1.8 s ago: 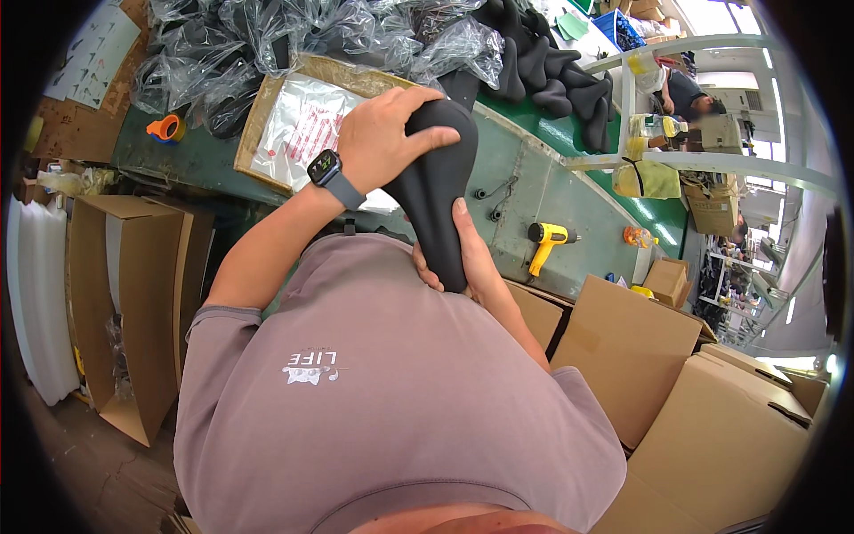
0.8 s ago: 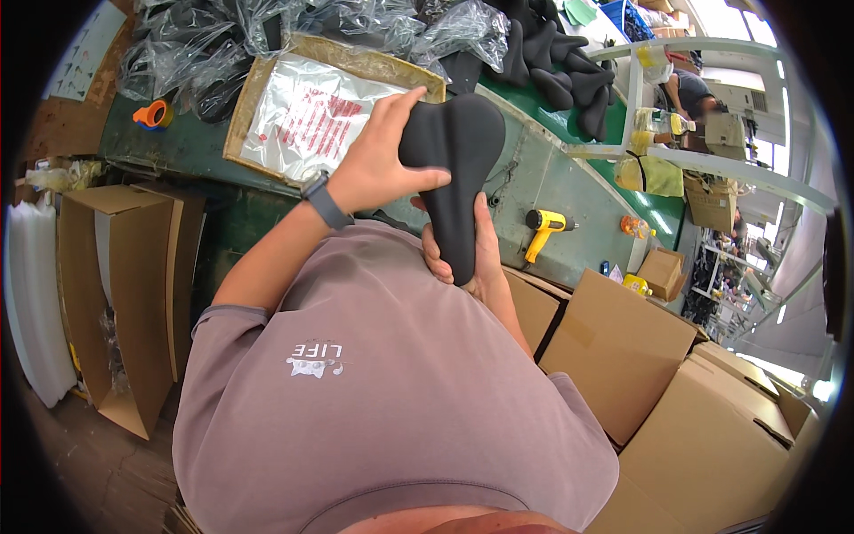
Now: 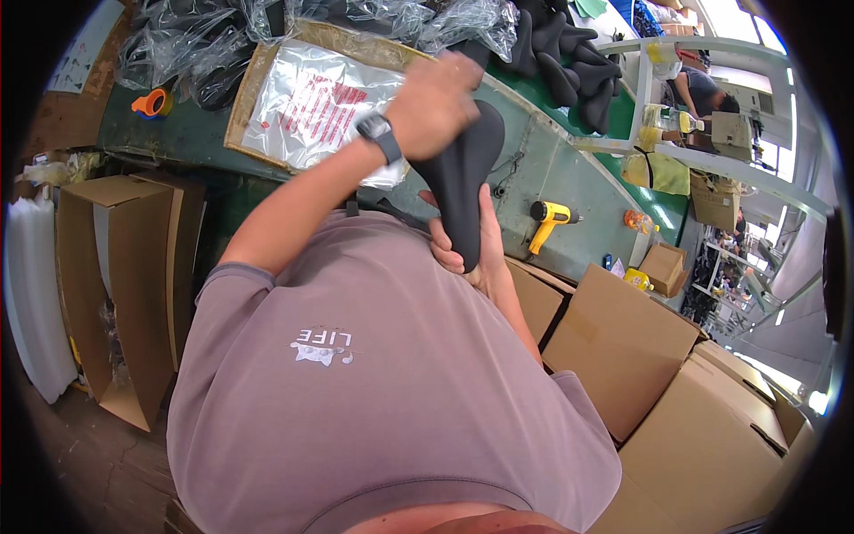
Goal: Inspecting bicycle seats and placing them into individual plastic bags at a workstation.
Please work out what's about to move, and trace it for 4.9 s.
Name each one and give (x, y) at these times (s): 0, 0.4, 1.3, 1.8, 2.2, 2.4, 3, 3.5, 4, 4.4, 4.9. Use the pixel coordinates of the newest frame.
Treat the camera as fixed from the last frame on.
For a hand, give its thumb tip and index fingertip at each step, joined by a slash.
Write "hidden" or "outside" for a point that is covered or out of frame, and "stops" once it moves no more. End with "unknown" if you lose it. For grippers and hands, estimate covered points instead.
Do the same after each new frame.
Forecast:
black bicycle seat: (460, 167) (524, 169) (417, 93) outside hidden hidden hidden hidden hidden hidden hidden
black bicycle seat: hidden hidden (520, 43) (520, 43) (519, 28) (510, 29) (491, 155) (493, 110) (466, 150) (436, 156) (498, 165)
clear plastic bag with red print: (320, 111) (331, 115) (410, 94) outside hidden hidden hidden hidden hidden hidden hidden
left hand: (462, 104)/(466, 84) (369, 132)/(364, 134) (322, 159)/(337, 158) outside (400, 80)/(409, 44) (410, 117)/(424, 86) (409, 139)/(418, 126) (508, 232)/(530, 211) (411, 51)/(414, 39) (419, 117)/(408, 82) (401, 118)/(392, 118)
right hand: (496, 185)/(431, 191) (488, 207)/(504, 195) (417, 150)/(422, 124) (484, 102)/(492, 88) (518, 38)/(532, 31) (501, 26)/(524, 20) (484, 186)/(513, 175) (515, 140)/(469, 134) (511, 193)/(441, 206) (485, 187)/(408, 211) (525, 226)/(451, 209)

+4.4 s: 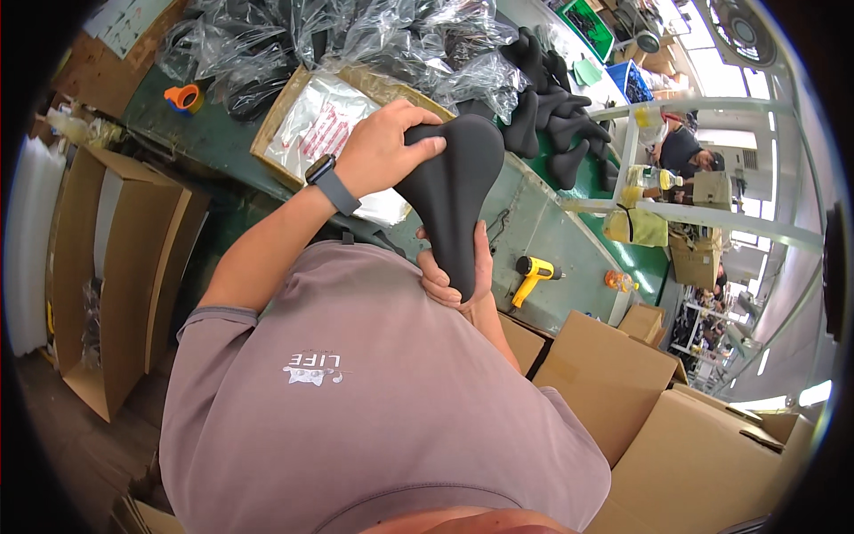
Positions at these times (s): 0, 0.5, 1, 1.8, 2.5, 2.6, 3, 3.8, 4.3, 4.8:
black bicycle seat: (451, 184) (500, 199) (450, 230) (392, 161) outside outside hidden hidden hidden hidden
black bicycle seat: (523, 129) (523, 129) (523, 129) (523, 129) (523, 129) (523, 129) (498, 117) (471, 223) (480, 196) (433, 177)
clear plastic bag with red print: (327, 138) (346, 145) (346, 148) (352, 136) outside outside hidden hidden hidden hidden
left hand: (442, 149)/(436, 120) (413, 161)/(404, 160) (382, 173)/(381, 178) (318, 193)/(325, 200) outside outside (413, 46)/(421, 17) (420, 185)/(434, 174) (451, 228)/(469, 208) (453, 109)/(450, 99)
right hand: (487, 218)/(419, 230) (519, 254)/(455, 236) (434, 258)/(445, 248) (410, 179)/(399, 175) (468, 153)/(466, 141) (472, 162)/(469, 153) (520, 120)/(535, 114) (492, 230)/(509, 230) (497, 214)/(468, 220) (473, 217)/(428, 244)

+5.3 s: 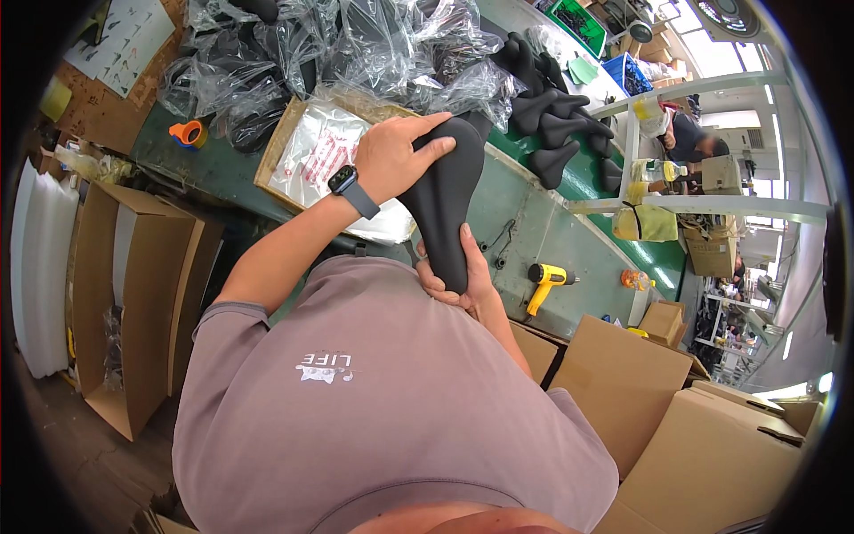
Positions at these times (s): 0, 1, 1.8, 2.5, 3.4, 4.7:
black bicycle seat: (443, 187) (435, 212) (451, 235) (388, 171) (338, 34) hidden
clear plastic bag with red print: (327, 160) (327, 160) (351, 169) (346, 164) (335, 31) hidden
left hand: (453, 146)/(447, 117) (477, 217)/(490, 190) (383, 195)/(381, 197) (310, 225)/(321, 227) (333, 64)/(328, 58) (406, 199)/(393, 192)
right hand: (471, 221)/(423, 251) (467, 234)/(428, 253) (443, 261)/(447, 256) (402, 194)/(404, 182) (435, 276)/(445, 259) (510, 169)/(527, 172)

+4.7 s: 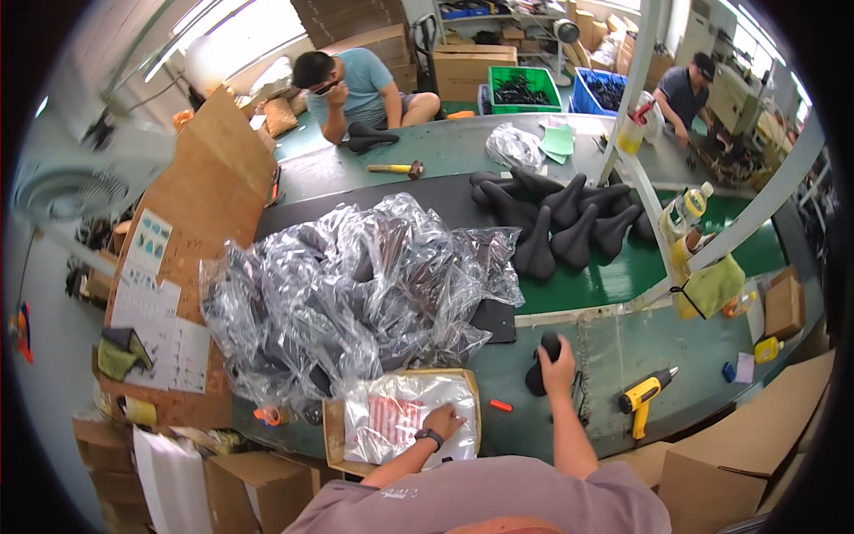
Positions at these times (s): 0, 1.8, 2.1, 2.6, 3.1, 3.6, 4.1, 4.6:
black bicycle seat: (544, 366) (435, 475) (453, 474) (512, 474) (462, 436) (443, 430) (401, 433) (230, 321)
clear plastic bag with red print: (404, 419) (404, 419) (404, 419) (404, 419) (394, 423) (360, 476) (377, 458) (226, 317)
left hand: (465, 418)/(453, 415) (405, 461)/(391, 433) (424, 464)/(410, 437) (462, 423)/(454, 424) (436, 426)/(440, 425) (401, 487)/(404, 485) (415, 481)/(404, 451) (262, 329)/(266, 331)
right hand: (542, 348)/(562, 336) (484, 493)/(444, 510) (506, 485)/(456, 509) (493, 514)/(493, 494) (469, 468)/(481, 444) (458, 455)/(465, 425) (438, 462)/(431, 443) (505, 463)/(507, 448)

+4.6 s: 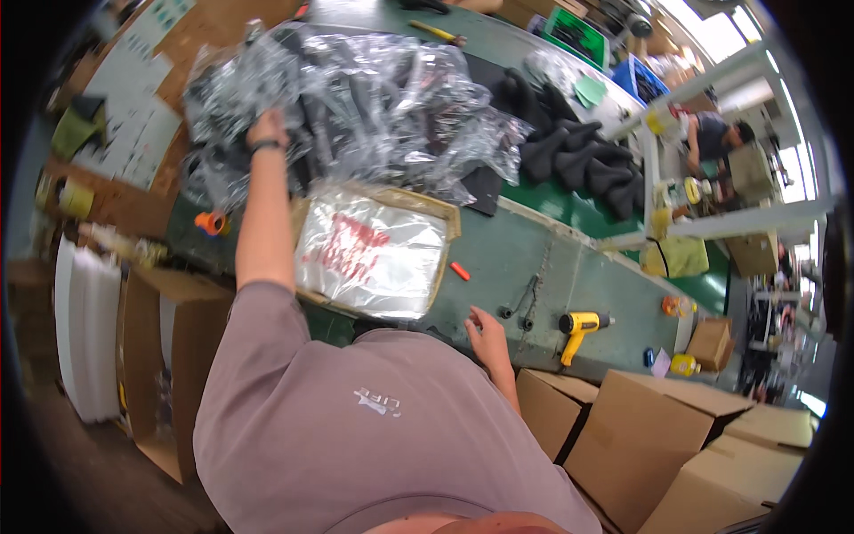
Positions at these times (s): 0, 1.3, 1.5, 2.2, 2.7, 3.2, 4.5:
black bicycle seat: hidden (545, 230) (522, 282) (531, 289) (510, 321) (537, 302) (496, 285)
left hand: (285, 110)/(287, 115) (438, 283)/(445, 274) (440, 291)/(447, 290) (557, 248)/(568, 229) (549, 325)/(566, 298) (521, 359)/(535, 309) (483, 257)/(489, 208)
right hand: (472, 326)/(477, 313) (539, 249)/(554, 249) (512, 311)/(538, 308) (527, 322)/(491, 357) (514, 337)/(485, 368) (525, 331)/(493, 362) (511, 344)/(449, 348)

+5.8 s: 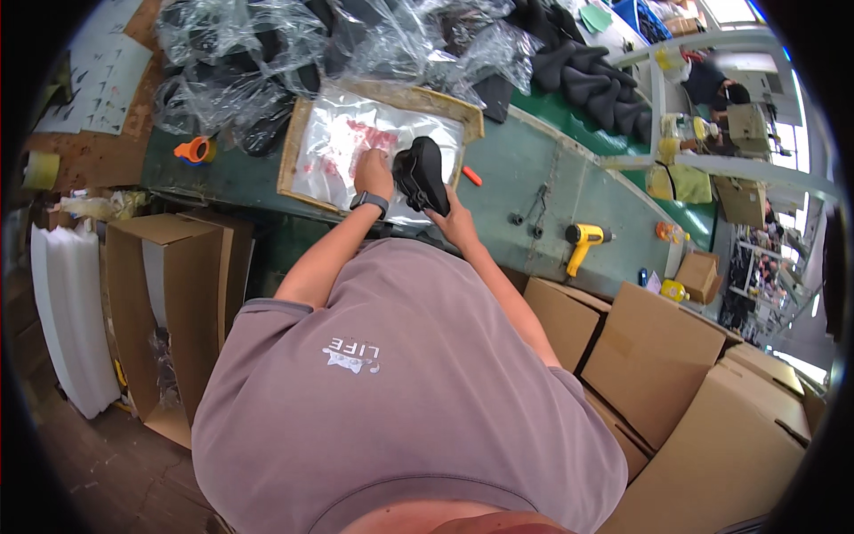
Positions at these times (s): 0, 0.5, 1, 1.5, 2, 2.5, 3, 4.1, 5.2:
black bicycle seat: (422, 178) (408, 185) (385, 154) (449, 12) hidden hidden hidden hidden hidden
black bicycle seat: (550, 68) (550, 68) (550, 68) (550, 68) (550, 68) (543, 94) (516, 214) (486, 229) (486, 229)
clear plastic bag with red print: (367, 150) (363, 152) (385, 148) (463, 6) hidden hidden hidden hidden hidden
dark metal hand tool: (532, 214) (532, 214) (532, 214) (532, 214) (532, 214) (532, 214) (532, 214) (490, 231) (489, 232)
left hand: (383, 155)/(383, 157) (352, 166)/(353, 167) (403, 170)/(403, 172) (453, 64)/(444, 61) (322, 2)/(313, 1) (467, 102)/(478, 81) (490, 224)/(481, 219) (481, 245)/(480, 261) (480, 245)/(482, 260)
right hand: (430, 211)/(445, 180) (429, 217)/(444, 166) (412, 187)/(431, 139) (471, 98)/(483, 69) (526, 86)/(528, 98) (552, 102)/(566, 113) (531, 200)/(533, 199) (498, 222)/(507, 230) (496, 222)/(509, 232)

